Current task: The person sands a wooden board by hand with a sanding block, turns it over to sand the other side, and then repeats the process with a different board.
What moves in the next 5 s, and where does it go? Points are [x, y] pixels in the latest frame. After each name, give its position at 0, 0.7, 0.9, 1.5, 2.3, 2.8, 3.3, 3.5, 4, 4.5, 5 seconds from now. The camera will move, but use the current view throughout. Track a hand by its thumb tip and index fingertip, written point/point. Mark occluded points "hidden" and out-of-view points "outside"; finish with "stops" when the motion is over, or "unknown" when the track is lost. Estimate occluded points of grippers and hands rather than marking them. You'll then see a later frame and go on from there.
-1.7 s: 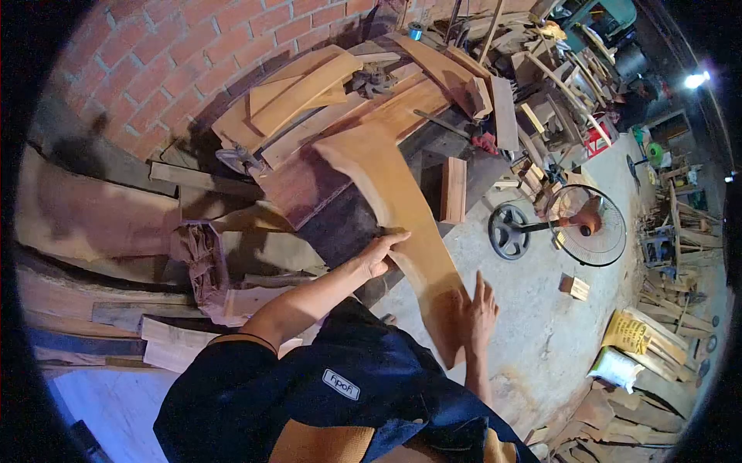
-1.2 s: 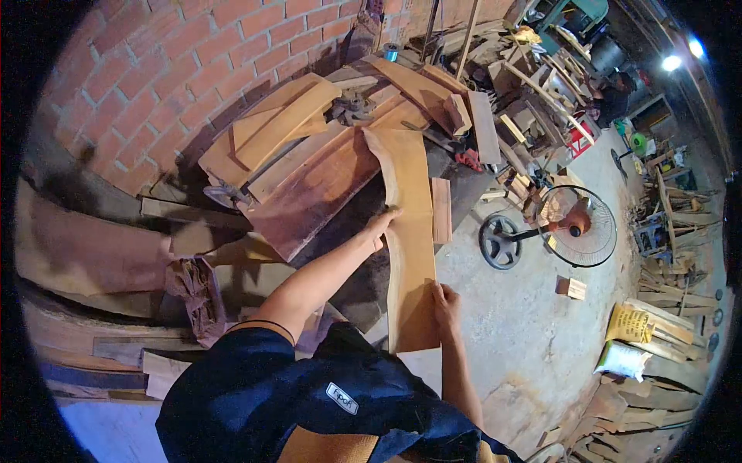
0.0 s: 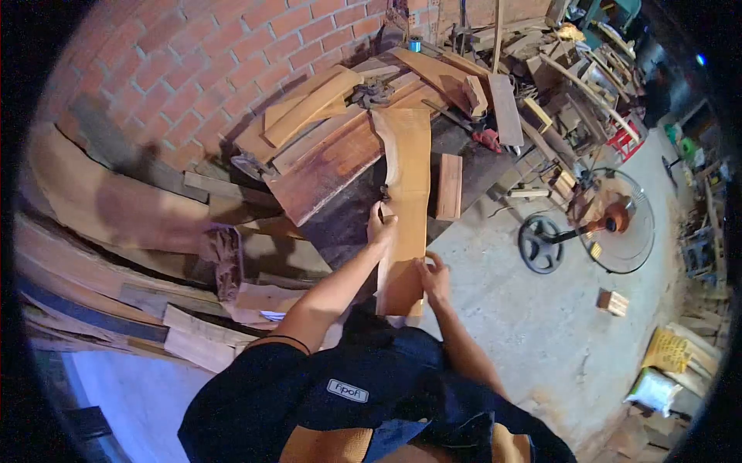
wooden sanding block: [449, 186] [449, 186] [449, 186] [449, 186] [449, 186] [444, 192] [414, 187] [416, 136] [412, 199] [398, 148] [404, 215]
left hand: [395, 217]/[378, 203] [402, 218]/[388, 207] [403, 231]/[390, 220] [398, 224]/[385, 218] [400, 219]/[395, 225] [401, 219]/[394, 206] [414, 183]/[404, 162] [411, 129]/[402, 111] [410, 199]/[398, 177] [395, 146]/[382, 128] [402, 217]/[387, 192]
right hand: [417, 260]/[421, 253] [429, 256]/[432, 246] [432, 271]/[436, 261] [426, 263]/[430, 252] [441, 243]/[445, 234] [439, 210]/[454, 183] [418, 203]/[419, 171] [412, 147]/[416, 118] [415, 216]/[415, 185] [400, 163]/[398, 131] [409, 236]/[407, 204]

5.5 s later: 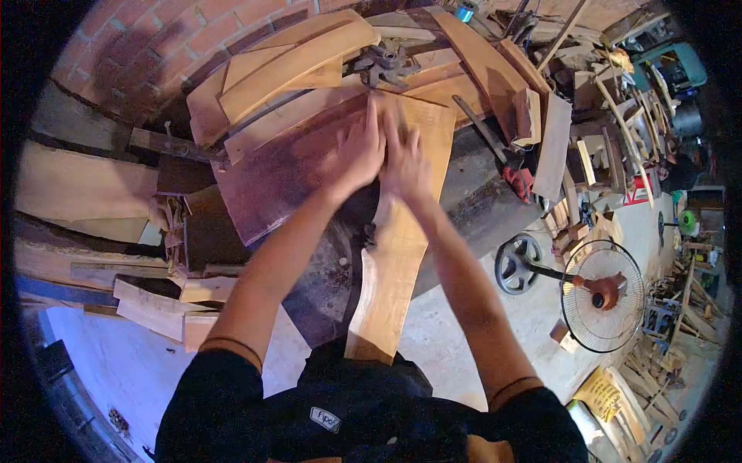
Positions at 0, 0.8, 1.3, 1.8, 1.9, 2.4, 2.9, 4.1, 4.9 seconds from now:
wooden sanding block: [384, 131] [411, 182] [393, 264] [430, 176] [451, 130] [394, 297] [455, 117] [433, 132] [391, 128]
left hand: [384, 131]/[369, 99] [407, 185]/[399, 148] [395, 268]/[386, 235] [425, 175]/[420, 141] [446, 124]/[441, 95] [392, 307]/[384, 274] [450, 111]/[444, 85] [430, 126]/[424, 94] [391, 124]/[376, 93]
right hand: [385, 158]/[391, 115] [410, 205]/[420, 165] [395, 284]/[405, 253] [423, 196]/[439, 157] [431, 144]/[457, 111] [395, 321]/[405, 290] [436, 142]/[460, 98] [409, 157]/[439, 115] [386, 147]/[395, 107]

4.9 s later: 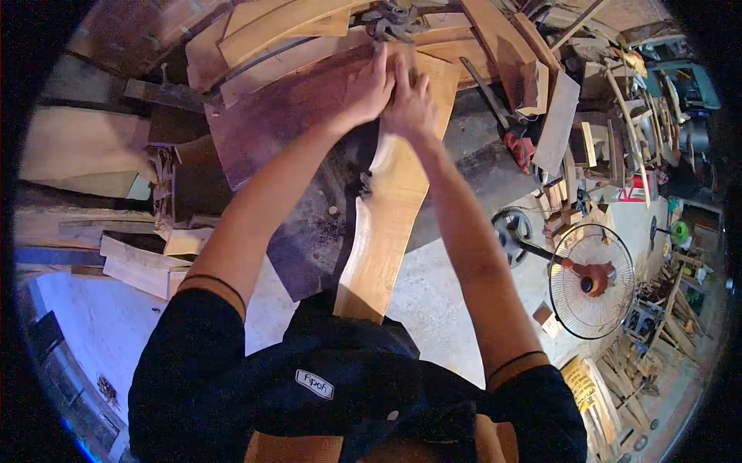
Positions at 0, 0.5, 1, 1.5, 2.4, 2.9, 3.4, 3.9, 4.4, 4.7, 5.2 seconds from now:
wooden sanding block: [394, 79] [381, 256] [442, 74] [387, 244] [442, 135] [413, 201] [458, 110] [395, 203] [438, 84] [382, 249] [401, 72]
left hand: [395, 74]/[383, 43] [378, 262]/[365, 223] [437, 67]/[432, 40] [383, 252]/[377, 211] [435, 130]/[434, 96] [409, 215]/[404, 172] [450, 106]/[450, 73] [390, 223]/[381, 179] [427, 78]/[427, 48] [382, 266]/[373, 226] [405, 78]/[391, 42]
right hand: [388, 96]/[401, 57] [380, 272]/[390, 240] [414, 95]/[446, 56] [385, 263]/[398, 230] [419, 151]/[449, 115] [404, 221]/[422, 188] [431, 133]/[464, 94] [393, 225]/[401, 189] [411, 106]/[445, 65] [382, 269]/[393, 236] [390, 98]/[409, 53]

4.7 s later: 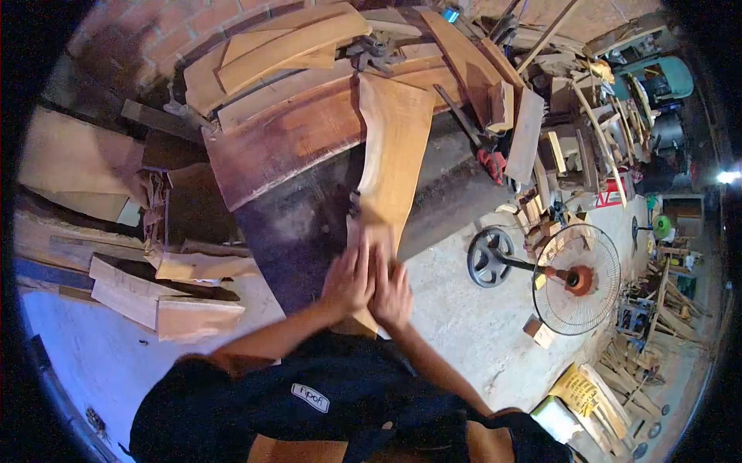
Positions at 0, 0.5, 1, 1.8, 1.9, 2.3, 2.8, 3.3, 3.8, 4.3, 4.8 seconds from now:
long live-edge wooden board: [385, 197] [385, 197] [385, 197] [385, 197] [385, 197] [385, 197] [385, 197] [385, 197] [385, 197] [383, 211] [397, 241]
wooden sanding block: [373, 257] [386, 99] [357, 280] [376, 165] [374, 226] [391, 155] [401, 173] [402, 188] [460, 135] [465, 169] [465, 169]
left hand: [374, 276]/[363, 238] [386, 105]/[373, 73] [359, 293]/[342, 259] [377, 168]/[365, 132] [375, 236]/[363, 198] [393, 157]/[386, 122] [400, 175]/[394, 143] [401, 186]/[397, 153] [423, 124]/[420, 98] [354, 305]/[355, 277] [368, 325]/[372, 296]
right hand: [373, 280]/[382, 248] [373, 123]/[389, 82] [361, 300]/[362, 267] [375, 189]/[389, 145] [376, 247]/[385, 210] [390, 169]/[401, 131] [391, 199]/[411, 156] [396, 202]/[408, 164] [450, 126]/[473, 104] [375, 289]/[391, 276] [380, 336]/[384, 325]

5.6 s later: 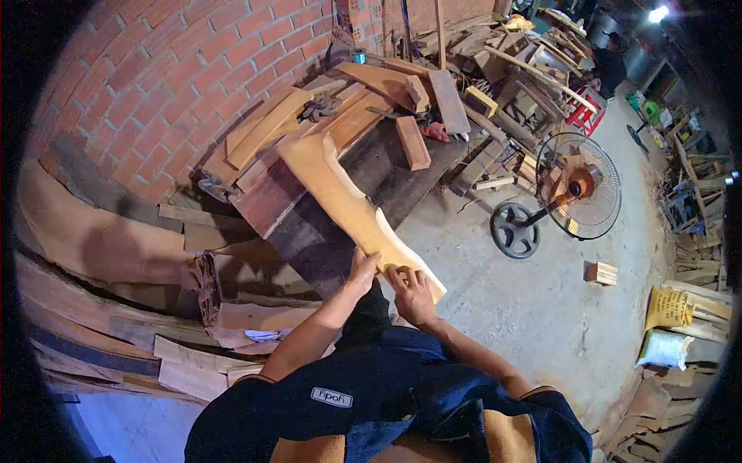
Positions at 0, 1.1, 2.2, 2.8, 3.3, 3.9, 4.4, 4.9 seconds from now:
long live-edge wooden board: [351, 211] [321, 217] [323, 214] [323, 212] [351, 218] [355, 201] [356, 194] [356, 194]
wooden sanding block: [413, 142] [413, 142] [413, 142] [413, 142] [413, 142] [408, 138] [380, 166] [357, 199]
left hand: [381, 253]/[374, 240] [336, 265]/[313, 250] [335, 245]/[311, 234] [336, 245]/[311, 232] [360, 249]/[331, 231] [361, 241]/[337, 219] [361, 219]/[337, 202] [356, 195]/[336, 182]
right hand: [403, 292]/[393, 269] [429, 134]/[429, 123] [526, 431]/[533, 422] [455, 298]/[458, 287] [431, 288]/[429, 281] [401, 155]/[415, 131] [378, 184]/[380, 157] [362, 208]/[358, 175]

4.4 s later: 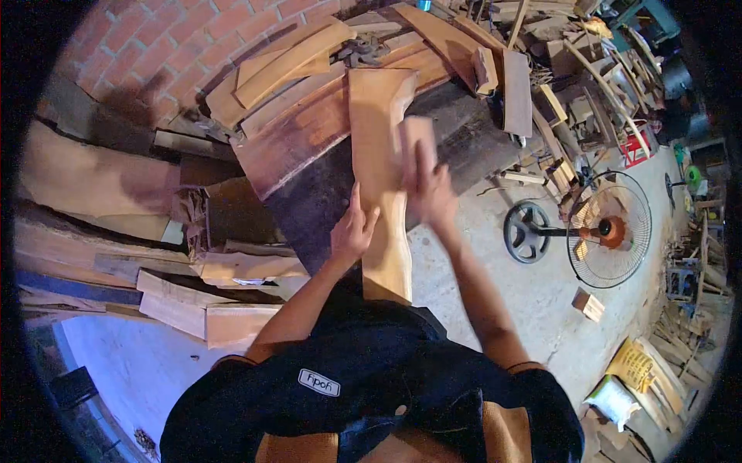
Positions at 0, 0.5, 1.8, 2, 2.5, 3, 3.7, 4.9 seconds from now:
wooden sanding block: [419, 153] [380, 184] [363, 93] [365, 92] [384, 198] [409, 86] [371, 113] [364, 86]
left hand: [379, 215]/[355, 184] [379, 181]/[360, 156] [359, 90]/[345, 72] [362, 93]/[348, 76] [381, 195]/[366, 170] [403, 80]/[391, 64] [368, 110]/[351, 88] [360, 87]/[345, 70]
right hand: [411, 179]/[422, 146] [383, 200]/[389, 159] [357, 113]/[364, 76] [359, 119]/[365, 81] [380, 218]/[388, 179] [388, 114]/[406, 70] [368, 134]/[375, 97] [361, 111]/[362, 74]

